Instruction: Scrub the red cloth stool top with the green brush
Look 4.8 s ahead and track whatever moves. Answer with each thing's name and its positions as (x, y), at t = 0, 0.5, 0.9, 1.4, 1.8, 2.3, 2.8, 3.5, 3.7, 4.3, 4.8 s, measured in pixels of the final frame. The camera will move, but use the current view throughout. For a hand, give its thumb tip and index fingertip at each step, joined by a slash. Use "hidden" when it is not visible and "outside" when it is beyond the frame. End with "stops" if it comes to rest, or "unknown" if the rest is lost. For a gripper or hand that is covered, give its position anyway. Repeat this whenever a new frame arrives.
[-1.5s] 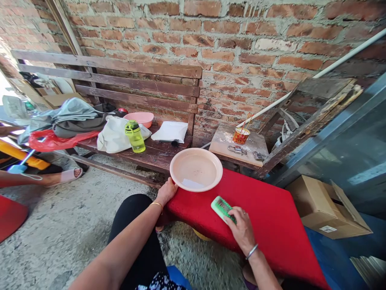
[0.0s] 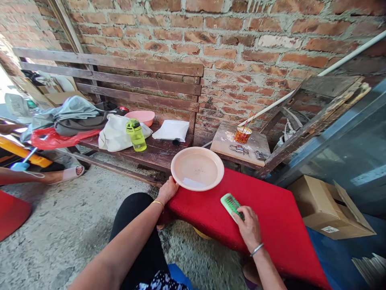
green scrub brush: (232, 206) (253, 204) (220, 210) (252, 205) (232, 205) (236, 206) (247, 204) (250, 205) (235, 206) (250, 205) (222, 211)
right hand: (233, 213)/(236, 213) (253, 206)/(255, 209) (225, 216)/(227, 216) (254, 208)/(256, 210) (235, 211)/(237, 212) (238, 212)/(240, 212) (247, 209)/(250, 210) (250, 209)/(254, 210) (237, 212)/(239, 211) (250, 209)/(253, 209) (226, 218)/(228, 217)

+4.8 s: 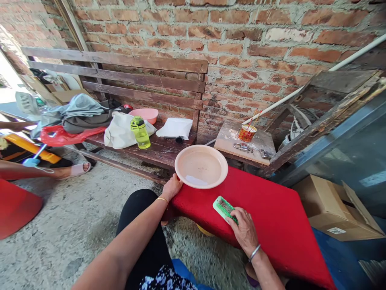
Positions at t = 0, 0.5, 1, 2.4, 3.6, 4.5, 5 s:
green scrub brush: (225, 209) (253, 208) (270, 213) (238, 204) (236, 207) (242, 205) (240, 205)
right hand: (229, 216)/(231, 215) (253, 214)/(255, 215) (271, 218)/(273, 219) (241, 209)/(243, 209) (239, 213)/(240, 213) (243, 211)/(246, 211) (241, 211)/(243, 211)

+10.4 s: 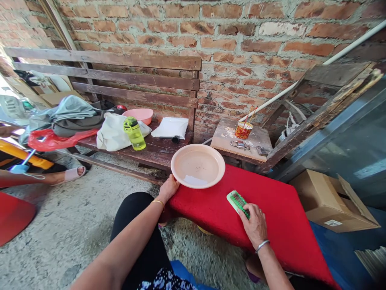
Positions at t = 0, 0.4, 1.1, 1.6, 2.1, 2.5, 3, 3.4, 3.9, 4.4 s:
green scrub brush: (238, 204) (238, 204) (258, 203) (242, 203) (269, 205) (261, 204) (243, 202) (249, 203) (251, 204) (233, 206)
right hand: (239, 210)/(243, 209) (240, 210)/(243, 209) (259, 206)/(262, 208) (246, 208)/(248, 208) (269, 207)/(274, 209) (261, 207)/(265, 209) (244, 210)/(247, 209) (250, 210)/(253, 210) (250, 209)/(254, 209) (234, 213)/(237, 213)

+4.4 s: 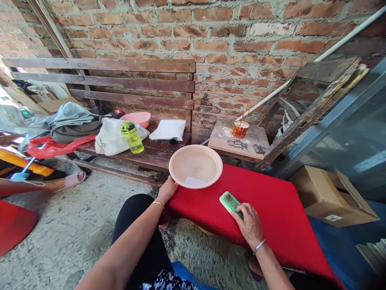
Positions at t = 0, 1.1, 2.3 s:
green scrub brush: (232, 205) (236, 204) (241, 201)
right hand: (233, 212)/(236, 212) (238, 210)/(241, 211) (242, 207)/(246, 207)

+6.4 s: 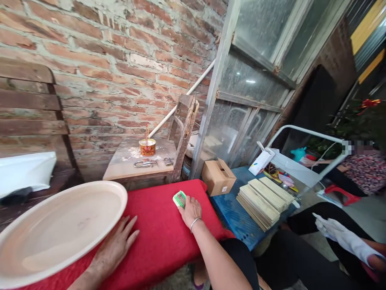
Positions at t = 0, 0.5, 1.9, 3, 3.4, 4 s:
green scrub brush: (181, 201) (158, 211) (163, 206) (181, 189) (146, 196) (158, 197)
left hand: (133, 234)/(137, 221) (142, 228)/(138, 213) (145, 226)/(141, 213) (142, 226)/(141, 215) stops
right hand: (179, 207)/(185, 200) (158, 218)/(164, 209) (164, 210)/(170, 206) (181, 191)/(187, 189) (148, 199)/(154, 195) (157, 200)/(164, 197)

